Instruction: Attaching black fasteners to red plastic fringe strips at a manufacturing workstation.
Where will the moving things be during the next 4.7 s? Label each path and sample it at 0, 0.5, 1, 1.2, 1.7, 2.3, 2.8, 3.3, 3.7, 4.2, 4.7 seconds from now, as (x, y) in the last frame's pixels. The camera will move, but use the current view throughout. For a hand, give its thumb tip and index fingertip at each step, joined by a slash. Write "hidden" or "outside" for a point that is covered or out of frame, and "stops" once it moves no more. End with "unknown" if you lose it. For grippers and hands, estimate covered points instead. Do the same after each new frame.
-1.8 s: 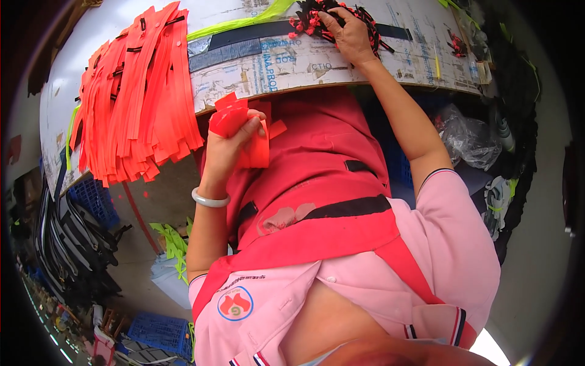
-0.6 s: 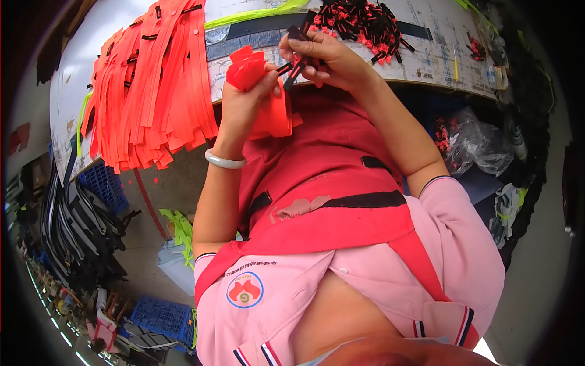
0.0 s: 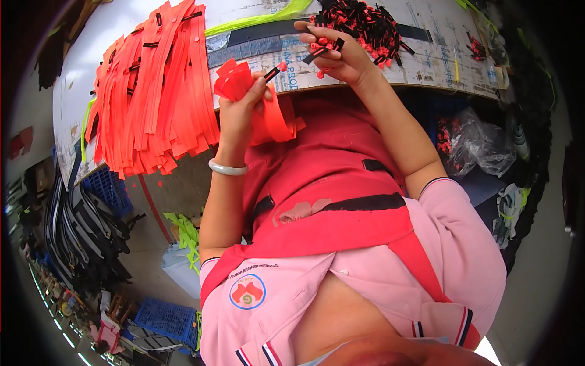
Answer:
bundle of red strips: (254, 99) (254, 99) (244, 107) (246, 108) (255, 112) (257, 110) (256, 114) (263, 114) (255, 113) (239, 116) (241, 115)
handful of black fasteners: (324, 49) (323, 38) (319, 73) (307, 85) (304, 82) (307, 79) (305, 94) (301, 93) (304, 94) (299, 101) (297, 103)
black fastener with red slider: (274, 72) (276, 73) (268, 78) (269, 79) (276, 86) (279, 85) (283, 102) (285, 105) (286, 107) (268, 122) (271, 126)
left hand: (261, 79)/(265, 76) (262, 81)/(267, 79) (255, 87)/(261, 84) (256, 88)/(261, 84) (266, 94)/(267, 87) (269, 96)/(270, 88) (268, 101)/(271, 96) (277, 106)/(282, 104) (269, 104)/(272, 98) (255, 106)/(260, 100) (258, 109)/(262, 103)
right hand: (313, 26)/(294, 29) (318, 13)/(316, 28) (299, 59)/(296, 77) (285, 77)/(281, 90) (288, 70)/(269, 77) (284, 72)/(277, 68) (280, 89)/(279, 91) (276, 95)/(282, 97) (281, 88)/(287, 95) (277, 104)/(276, 101) (276, 111)/(281, 106)

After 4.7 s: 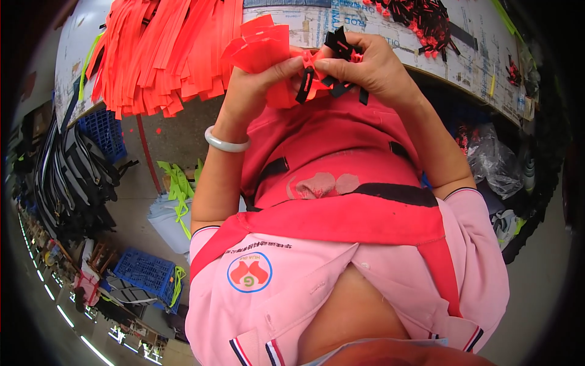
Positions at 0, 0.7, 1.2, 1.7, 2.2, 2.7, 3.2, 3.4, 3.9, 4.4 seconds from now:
bundle of red strips: (274, 60) (275, 57) (281, 63) (292, 62) (291, 66) (292, 71) (293, 68) (295, 71) (300, 66) (309, 72)
handful of black fasteners: (342, 62) (341, 55) (368, 54) (345, 66) (340, 76) (342, 79) (342, 77) (342, 80) (343, 74) (347, 61)
black fastener with red slider: (306, 80) (306, 68) (311, 69) (310, 83) (312, 88) (308, 89) (310, 90) (309, 92) (311, 89) (333, 79)
left hand: (296, 58)/(301, 53) (298, 49)/(300, 46) (301, 63)/(301, 55) (310, 69)/(312, 55) (308, 74)/(313, 62) (314, 73)/(317, 62) (312, 71)/(319, 61) (314, 74)/(322, 65) (317, 69)/(323, 60) (325, 64)/(326, 62)
right hand: (317, 64)/(321, 62) (315, 54)/(314, 52) (333, 51)/(339, 54) (326, 67)/(319, 53) (320, 76)/(317, 61) (322, 77)/(321, 62) (323, 79)/(322, 65) (323, 79)/(322, 66) (323, 75)/(323, 63) (333, 54)/(333, 59)

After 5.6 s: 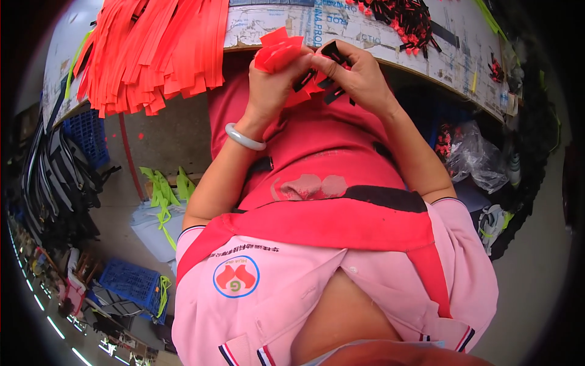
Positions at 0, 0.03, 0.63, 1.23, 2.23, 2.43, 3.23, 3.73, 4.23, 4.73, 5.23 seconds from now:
bundle of red strips: (285, 62) (285, 62) (255, 81) (260, 76) (249, 71) (257, 72) (256, 58) (264, 70) (258, 70) (248, 71) (254, 77)
handful of black fasteners: (335, 66) (335, 66) (316, 64) (304, 64) (286, 35) (284, 48) (302, 38) (306, 59) (297, 63) (321, 78) (317, 67)
left hand: (309, 57)/(310, 54) (308, 57)/(310, 54) (239, 48)/(248, 50) (231, 43)/(245, 47) (263, 56)/(265, 55) (277, 59)/(277, 52) (267, 46)/(263, 33) (281, 59)/(281, 58) (275, 55)/(277, 52) (261, 54)/(258, 46) (272, 65)/(270, 55)
right hand: (315, 60)/(314, 61) (315, 59)/(314, 61) (312, 59)/(301, 53) (287, 57)/(287, 56) (264, 39)/(255, 34) (273, 54)/(255, 44) (283, 44)/(280, 40) (288, 63)/(290, 62) (282, 68)/(288, 74) (300, 61)/(291, 76) (296, 56)/(281, 65)

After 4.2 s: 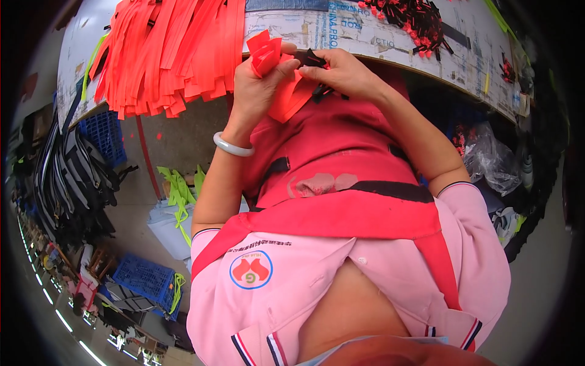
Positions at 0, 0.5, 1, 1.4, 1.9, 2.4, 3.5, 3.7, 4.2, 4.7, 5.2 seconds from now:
bundle of red strips: (279, 75) (269, 76) (275, 82) (282, 80) (283, 76) (287, 80) (284, 82) (278, 78) (269, 72) stops
handful of black fasteners: (316, 68) (339, 82) (336, 72) (352, 57) (347, 64) (343, 67) (341, 82) (334, 76) (338, 74) (337, 69) (333, 63)
black fastener with red slider: (300, 58) (295, 58) (301, 67) (324, 48) (325, 61) (321, 66) (318, 85) (315, 80) (301, 88) (306, 86) (301, 85)
left hand: (295, 60)/(296, 58) (282, 60)/(279, 52) (293, 70)/(291, 61) (299, 74)/(301, 65) (305, 69)/(305, 57) (307, 70)/(311, 65) (305, 72)/(307, 64) (301, 67)/(302, 57) (288, 63)/(295, 62) stops
right hand: (302, 72)/(308, 78) (319, 66)/(311, 80) (315, 61)/(301, 69) (333, 41)/(322, 44) (323, 65)/(320, 63) (324, 56)/(317, 60) (321, 72)/(311, 64) (318, 68)/(314, 73) (314, 70)/(311, 70) (312, 67)/(313, 66) (310, 67)/(310, 69)

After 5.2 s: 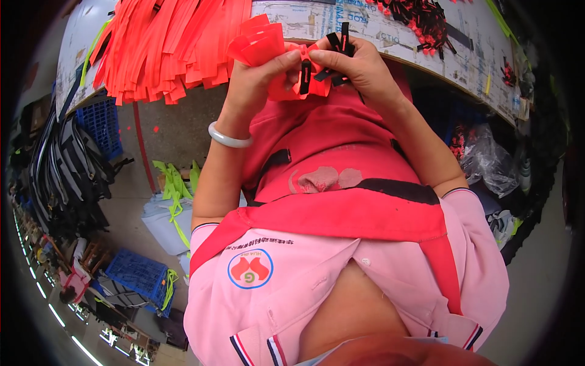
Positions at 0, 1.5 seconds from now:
bundle of red strips: (272, 57) (283, 64)
handful of black fasteners: (339, 53) (329, 64)
left hand: (294, 52)/(298, 52) (300, 67)/(301, 58)
right hand: (316, 55)/(315, 58) (305, 71)/(308, 55)

